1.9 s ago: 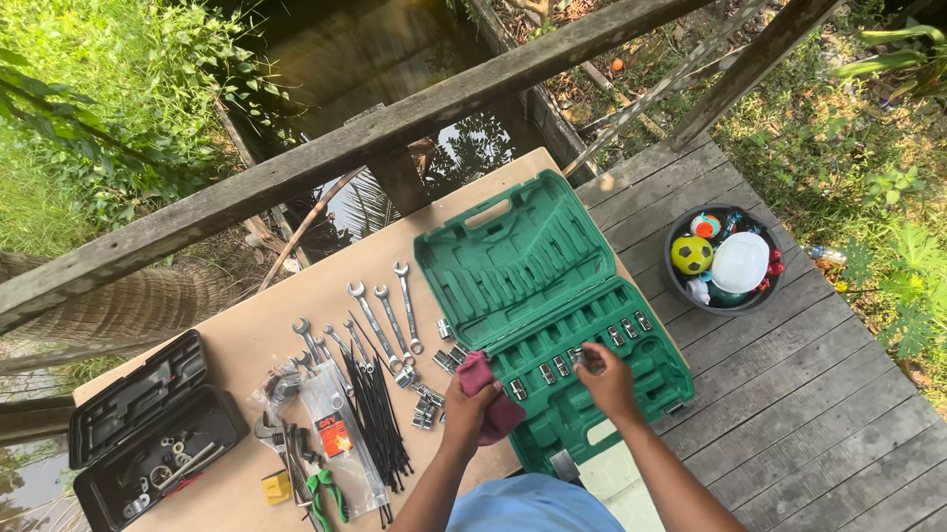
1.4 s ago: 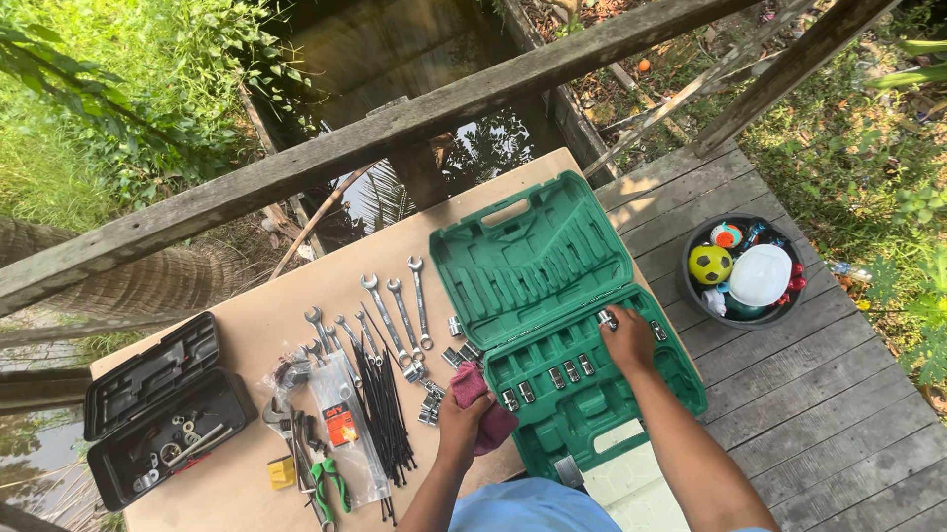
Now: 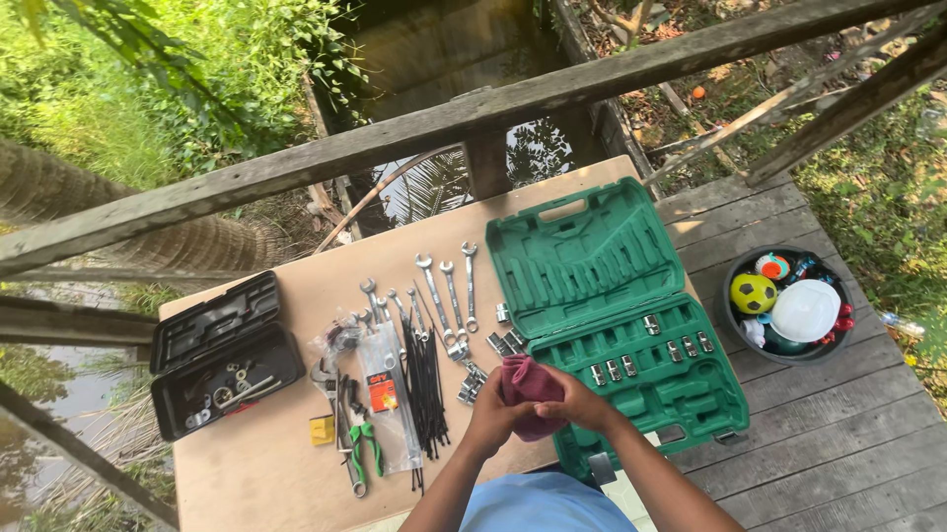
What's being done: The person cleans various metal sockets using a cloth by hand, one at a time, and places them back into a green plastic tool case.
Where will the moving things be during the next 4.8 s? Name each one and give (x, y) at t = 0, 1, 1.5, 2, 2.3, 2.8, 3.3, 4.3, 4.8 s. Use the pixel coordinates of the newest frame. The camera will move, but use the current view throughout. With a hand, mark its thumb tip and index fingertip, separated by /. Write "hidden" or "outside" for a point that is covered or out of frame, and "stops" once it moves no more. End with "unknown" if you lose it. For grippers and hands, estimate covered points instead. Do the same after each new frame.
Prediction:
maroon cloth: (531, 396) (546, 454) (561, 455) (538, 455) (531, 449) (469, 402) (399, 484) (440, 496) (433, 475)
chrome socket: hidden hidden hidden hidden (465, 417) (417, 441) (364, 479) (376, 505) (398, 482)
left hand: (537, 406)/(526, 368) (446, 439)/(445, 437) (474, 429)/(459, 403) (487, 419)/(468, 404) (476, 423)/(461, 417) (422, 463)/(409, 424) (394, 501)/(374, 465) (393, 519)/(367, 502) (400, 489)/(409, 489)
right hand: (541, 404)/(528, 373) (546, 445)/(541, 438) (561, 437)/(558, 432) (533, 443)/(528, 434) (527, 439)/(520, 429) (465, 428)/(462, 390) (403, 493)/(376, 462) (462, 451)/(429, 437) (421, 496)/(422, 459)

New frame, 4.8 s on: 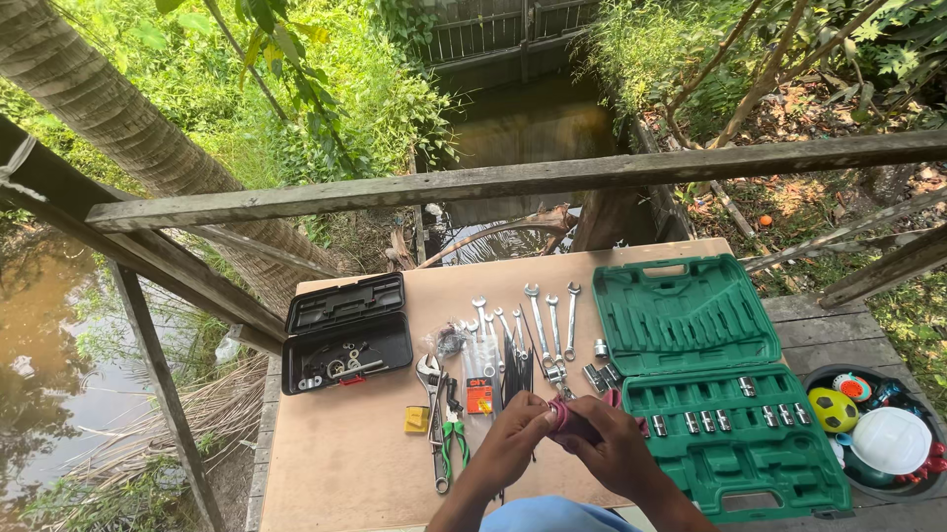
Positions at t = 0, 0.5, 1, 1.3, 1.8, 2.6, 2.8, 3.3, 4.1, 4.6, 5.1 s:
maroon cloth: (574, 423) (586, 440) (586, 436) (580, 436) (576, 423) (558, 433) (561, 422) (560, 432) (574, 432) (571, 424) (584, 448)
chrome socket: (550, 417) (567, 410) (568, 407) (547, 413) (553, 419) hidden hidden hidden (538, 400) (540, 403) (557, 404)
left hand: (555, 420)/(556, 427) (570, 415)/(567, 423) (567, 407)/(561, 413) (535, 392)/(540, 397) (547, 414)/(557, 411) (541, 412)/(552, 447) (542, 411)/(560, 440) (542, 411)/(553, 431) (519, 383)/(530, 411) (520, 386)/(532, 412) (550, 399)/(538, 404)
right hand: (561, 439)/(565, 407) (581, 421)/(576, 414) (582, 413)/(580, 408) (574, 428)/(574, 418) (565, 436)/(565, 402) (551, 439)/(556, 415) (557, 420)/(560, 413) (556, 412)/(554, 409) (567, 423)/(554, 405) (556, 422)/(553, 404) (573, 401)/(570, 394)

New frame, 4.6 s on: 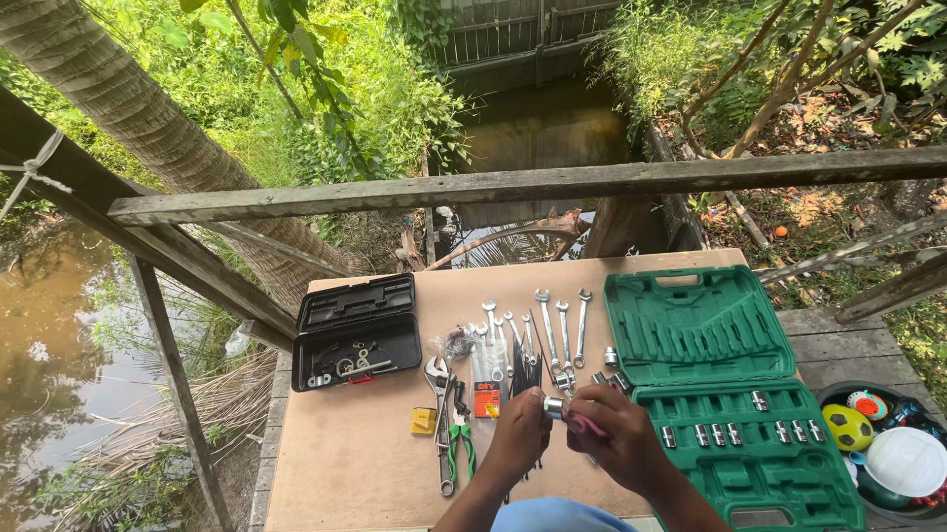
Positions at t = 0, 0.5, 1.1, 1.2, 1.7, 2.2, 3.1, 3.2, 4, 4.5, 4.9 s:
maroon cloth: (586, 429) (598, 453) (566, 427) (573, 437) (579, 458) (588, 412) (583, 417) (579, 414) (569, 420) (564, 437) (588, 477)
chrome socket: (553, 406) (572, 409) (553, 415) (553, 414) (550, 401) (536, 380) (541, 389) (554, 402) (550, 402) (560, 432) (565, 418)
left hand: (534, 389)/(545, 415) (565, 403)/(553, 408) (544, 392)/(556, 427) (539, 388)/(552, 420) (563, 395)/(547, 403) (545, 394)/(538, 369) (530, 381)/(533, 385) (543, 392)/(539, 394) (544, 409)/(554, 404) (559, 425)/(558, 429) (556, 430)/(565, 409)
right hand: (571, 426)/(568, 408) (588, 406)/(584, 398) (572, 426)/(561, 413) (571, 423)/(566, 409) (579, 404)/(571, 395) (606, 382)/(591, 365) (593, 398)/(588, 382) (584, 402)/(580, 385) (585, 433)/(559, 399) (560, 449)/(559, 411) (580, 421)/(561, 414)

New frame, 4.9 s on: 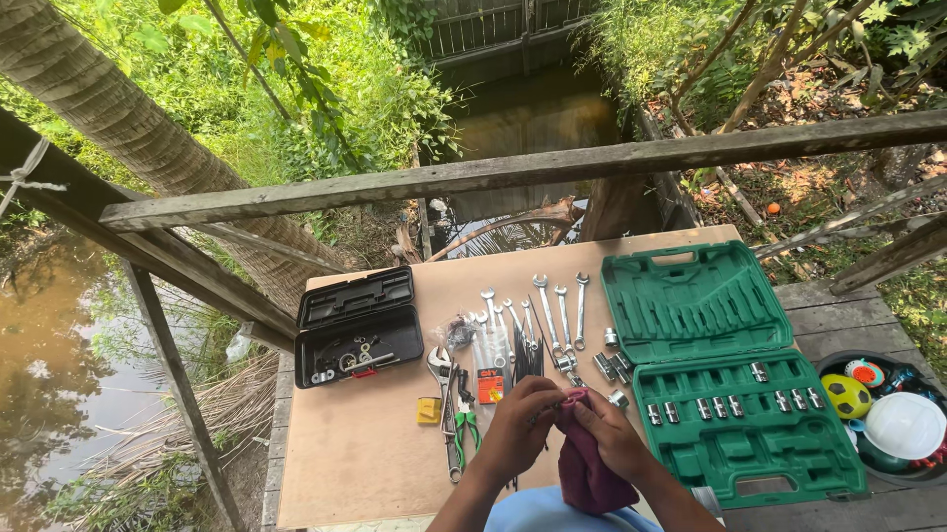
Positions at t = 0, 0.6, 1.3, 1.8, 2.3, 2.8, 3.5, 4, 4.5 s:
maroon cloth: (589, 460) (599, 439) (578, 441) (597, 455) (600, 453) (600, 441) (601, 445) (614, 442) (643, 405)
chrome socket: (564, 402) (543, 390) (547, 399) (540, 391) (565, 387) (591, 395) (591, 395) (638, 388) (706, 389)
left hand: (555, 414)/(563, 392) (539, 379)/(537, 378) (562, 399)/(553, 394) (555, 403)/(538, 381) (571, 400)/(557, 373) (586, 395)/(590, 369) (589, 402)/(580, 383) (622, 425)/(624, 404) (652, 401)/(653, 389)
right hand: (579, 405)/(560, 399) (591, 397)/(576, 390) (569, 397)/(564, 391) (568, 426)/(559, 397) (582, 420)/(577, 398) (589, 415)/(592, 397) (584, 413)/(590, 385) (631, 406)/(637, 376) (699, 402)/(703, 369)

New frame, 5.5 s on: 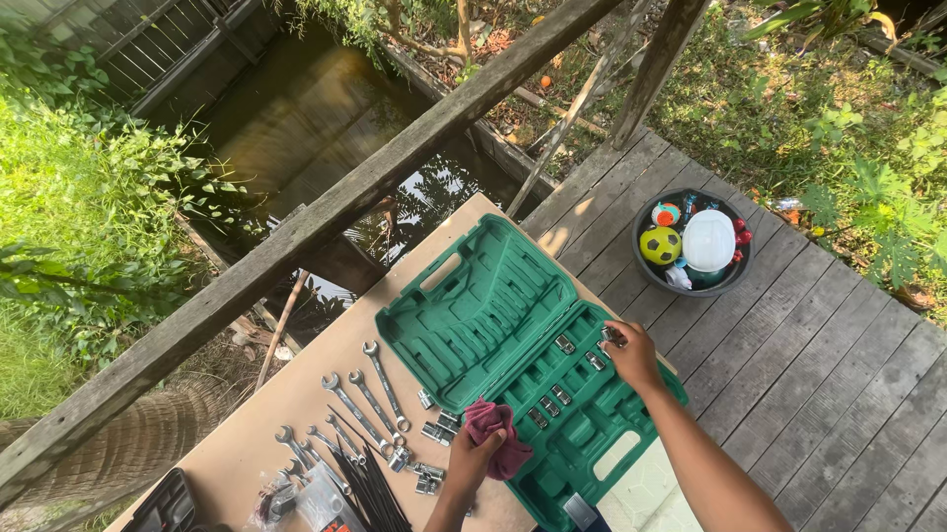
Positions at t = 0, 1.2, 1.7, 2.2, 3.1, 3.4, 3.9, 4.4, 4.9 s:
chrome socket: (613, 335) (596, 309) (603, 308) (596, 306) (599, 304) (597, 300) (598, 300) (604, 298) (640, 295)
right hand: (603, 344)/(604, 322) (603, 323)/(590, 302) (599, 314)/(604, 308) (606, 316)/(607, 306) (604, 310)/(601, 301) (604, 307)/(598, 297) (608, 306)/(601, 298) (601, 305)/(606, 295) (644, 294)/(644, 281)

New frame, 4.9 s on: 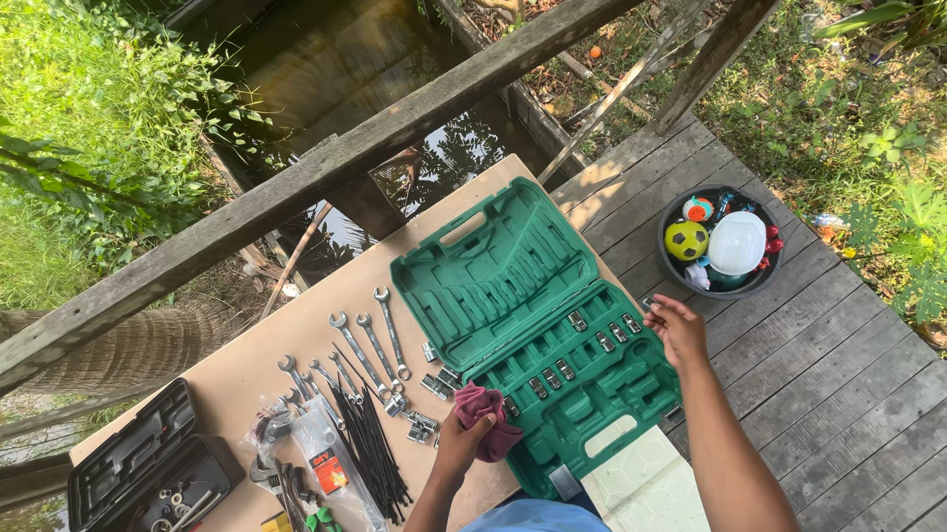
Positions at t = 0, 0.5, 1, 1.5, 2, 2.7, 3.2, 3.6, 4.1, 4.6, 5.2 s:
maroon cloth: (485, 420) (484, 419) (482, 417) (476, 420) (426, 499) (452, 509) (540, 448) (524, 443) (547, 440) (547, 433) (439, 473)
chrome socket: (650, 303) (609, 298) stops
chrome socket: hidden hidden hidden hidden (455, 368) (455, 368) (455, 368) (455, 368) (444, 378) (434, 389) (382, 495)
left hand: (490, 416)/(487, 401) (489, 416)/(486, 402) (484, 413)/(481, 399) (476, 435)/(467, 401) (418, 524)/(417, 486) (426, 517)/(435, 479) (399, 439)/(395, 426) (464, 393)/(450, 375) (468, 373)/(457, 364) (451, 393)/(436, 375) (407, 503)/(374, 465)
right hand: (654, 303)/(657, 289) (608, 302)/(615, 296) (615, 307)/(619, 294) (486, 453)/(483, 398) (441, 513)/(432, 492) (460, 529)/(450, 499) (538, 446)/(527, 425) (522, 437)/(512, 420) (545, 437)/(534, 419) (544, 431)/(538, 413) (443, 501)/(430, 477)

